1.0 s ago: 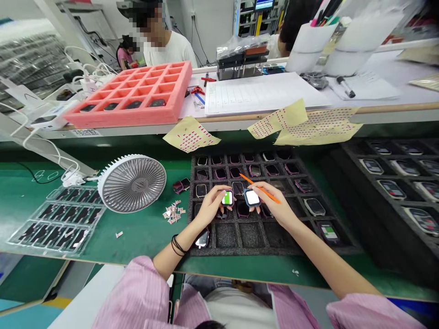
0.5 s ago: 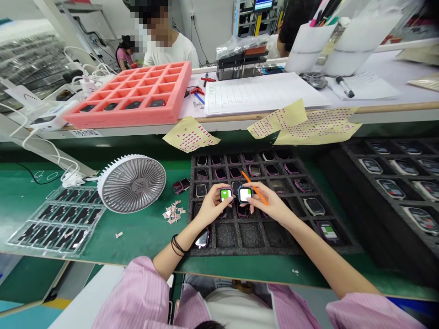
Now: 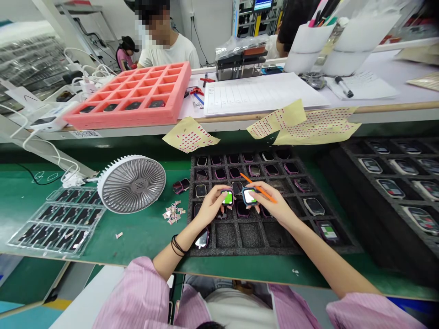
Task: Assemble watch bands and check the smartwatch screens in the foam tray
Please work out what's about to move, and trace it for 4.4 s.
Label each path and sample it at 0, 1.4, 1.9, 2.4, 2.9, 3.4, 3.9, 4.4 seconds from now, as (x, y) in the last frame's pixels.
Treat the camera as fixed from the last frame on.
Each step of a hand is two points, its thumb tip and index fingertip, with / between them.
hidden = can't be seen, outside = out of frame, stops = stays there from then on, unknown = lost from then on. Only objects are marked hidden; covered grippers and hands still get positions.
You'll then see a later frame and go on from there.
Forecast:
orange stick tool: (259, 187) (256, 187) (259, 186) (254, 190) (243, 195) (249, 203) (248, 202) (286, 211)
purple smartwatch: (227, 197) (223, 195) (223, 195) (235, 200) (228, 204) (230, 208) (227, 207) (228, 204)
blue smartwatch: (249, 196) (246, 193) (252, 194) (246, 197) (236, 201) (239, 205) (237, 205) (235, 202)
left hand: (229, 193)/(230, 189) (226, 190)/(226, 186) (227, 191)/(226, 186) (240, 208)/(238, 190) (234, 210)/(235, 194) (239, 214)/(240, 197) (240, 216)/(239, 198) (239, 215)/(234, 194)
right hand: (249, 193)/(247, 189) (248, 193)/(244, 186) (250, 192)/(249, 187) (246, 190)/(241, 188) (234, 206)/(230, 193) (237, 212)/(232, 199) (231, 212)/(229, 197) (279, 212)/(262, 210)

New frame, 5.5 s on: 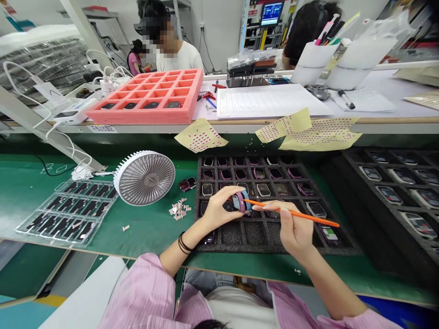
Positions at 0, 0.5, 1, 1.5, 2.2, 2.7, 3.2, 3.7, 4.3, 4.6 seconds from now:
orange stick tool: (292, 213) (290, 214) (322, 217) (358, 223) (338, 224) (359, 215) (282, 184) (262, 186) stops
purple smartwatch: (239, 202) (238, 202) (239, 223) hidden hidden hidden (256, 233) stops
blue smartwatch: (246, 201) (245, 201) (246, 223) hidden hidden hidden (232, 231) stops
purple smartwatch: hidden hidden hidden (306, 234) (305, 233) (303, 228) (241, 189) (231, 194) stops
purple smartwatch: (329, 233) (329, 233) (329, 233) (329, 233) (332, 231) (341, 217) (267, 191) (250, 189) stops
left hand: (247, 212)/(246, 192) (246, 211)/(245, 192) (246, 233)/(245, 213) (279, 250)/(264, 221) (306, 241)/(299, 220) (303, 244)/(300, 222) (247, 194)/(241, 181) (234, 191)/(234, 186) (235, 192)/(235, 187) (232, 190)/(235, 187)
right hand: (281, 210)/(262, 207) (278, 213)/(260, 209) (303, 211)/(288, 209) (342, 218)/(330, 216) (328, 220)/(316, 223) (342, 211)/(326, 203) (268, 181)/(259, 179) (252, 189)/(245, 181) (252, 189)/(246, 182) (254, 186)/(247, 182)

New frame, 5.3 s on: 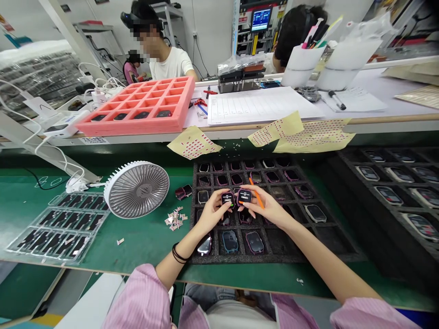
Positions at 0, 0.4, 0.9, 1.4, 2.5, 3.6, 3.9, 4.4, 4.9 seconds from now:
purple smartwatch: (245, 196) (247, 198) (247, 201) (245, 197) (247, 200) (251, 202) (248, 200) (247, 199) (254, 202)
left hand: (232, 202)/(229, 191) (232, 203)/(229, 191) (225, 196)/(229, 195) (231, 201)/(226, 188) (231, 202)/(227, 189) (230, 199)/(225, 195) (230, 200)/(227, 192) (229, 200)/(227, 188) (227, 197)/(227, 193)
right hand: (244, 203)/(241, 188) (247, 198)/(241, 188) (249, 193)/(240, 189) (243, 203)/(239, 187) (246, 199)/(239, 187) (248, 194)/(241, 192) (244, 203)/(238, 191) (247, 197)/(238, 186) (247, 193)/(244, 193)

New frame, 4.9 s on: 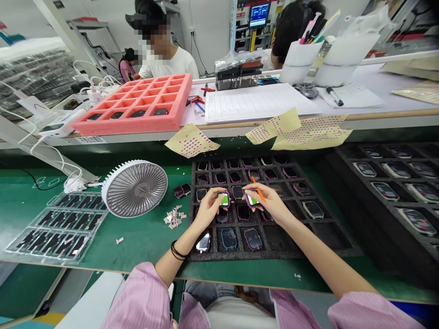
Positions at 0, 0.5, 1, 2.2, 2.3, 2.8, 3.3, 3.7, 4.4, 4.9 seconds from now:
orange stick tool: (259, 190) (253, 190) (253, 190) (250, 191) (250, 190) (255, 190) (251, 198) (256, 205) (267, 198) (328, 226)
purple smartwatch: (224, 199) (223, 196) (224, 192) (230, 198) (231, 198) (234, 200) (239, 209) (241, 218) stops
purple smartwatch: (252, 199) (244, 195) (243, 194) (243, 198) (243, 197) (248, 198) (246, 206) (249, 213) (252, 218) (252, 216)
left hand: (225, 195)/(225, 191) (231, 202)/(225, 189) (227, 198)/(222, 180) (234, 206)/(231, 189) (235, 206)/(232, 189) (236, 208)/(235, 191) (239, 213)/(245, 198) (250, 221)/(250, 203) (250, 225)/(252, 205) (254, 229)/(251, 203)
right hand: (245, 191)/(242, 190) (243, 199)/(236, 183) (242, 201)/(236, 180) (241, 199)/(234, 184) (239, 204)/(234, 184) (243, 202)/(239, 186) (242, 209)/(237, 188) (251, 221)/(239, 202) (261, 217)/(252, 196) (327, 226)/(289, 226)

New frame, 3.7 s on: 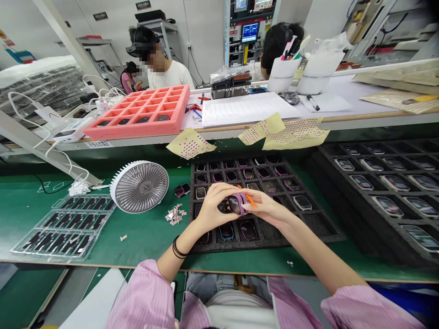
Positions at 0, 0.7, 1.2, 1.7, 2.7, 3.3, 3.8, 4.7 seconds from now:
orange stick tool: (250, 199) (259, 191) (307, 208) (306, 205) (363, 220) outside (348, 225) (162, 209)
purple smartwatch: (235, 205) (237, 207) (237, 205) (238, 204) (265, 213) (304, 246) stops
purple smartwatch: (242, 202) (244, 205) (245, 204) (246, 203) (273, 213) (279, 230) (283, 245) (283, 245)
left hand: (243, 210)/(243, 194) (244, 213)/(244, 195) (247, 216)/(244, 193) (247, 215)/(244, 193) (272, 226)/(270, 203) (302, 232)/(283, 202) (292, 215)/(281, 192) (186, 203)/(189, 201)
right hand: (243, 208)/(234, 195) (252, 203)/(244, 187) (302, 205)/(274, 209) (298, 202)/(273, 207) (358, 214)/(318, 211) outside/(384, 226) (332, 220)/(315, 217) (242, 259)/(249, 265)

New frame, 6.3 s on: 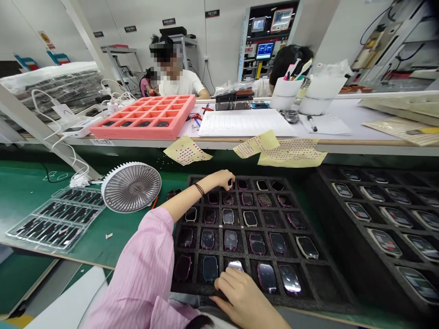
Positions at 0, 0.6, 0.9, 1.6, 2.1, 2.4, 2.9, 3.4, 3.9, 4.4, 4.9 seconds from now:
stack of purple and white smartwatches: (230, 183) (245, 180) (245, 175) (194, 236) (199, 229) (200, 228) (200, 230) (199, 237) (196, 235) (198, 229) (198, 229)
black foam tray: (248, 231) (248, 231) (248, 221) stops
left hand: (227, 188)/(234, 184) (240, 187)/(247, 183) (243, 182)/(247, 173) (195, 244)/(199, 217) (173, 221)/(173, 222) (178, 221)/(180, 222) (189, 218)/(191, 222) (186, 223)/(198, 226) (181, 226)/(187, 220) (167, 224)/(167, 225) (185, 223)/(181, 227)
right hand: (213, 293)/(219, 294) (211, 295)/(220, 293) (213, 275)/(219, 273) (189, 233)/(192, 218) (201, 220)/(193, 216) (202, 219)/(196, 213) (199, 228)/(202, 213) (200, 239)/(202, 220) (197, 232)/(202, 212) (200, 224)/(202, 208) (199, 224)/(203, 209)

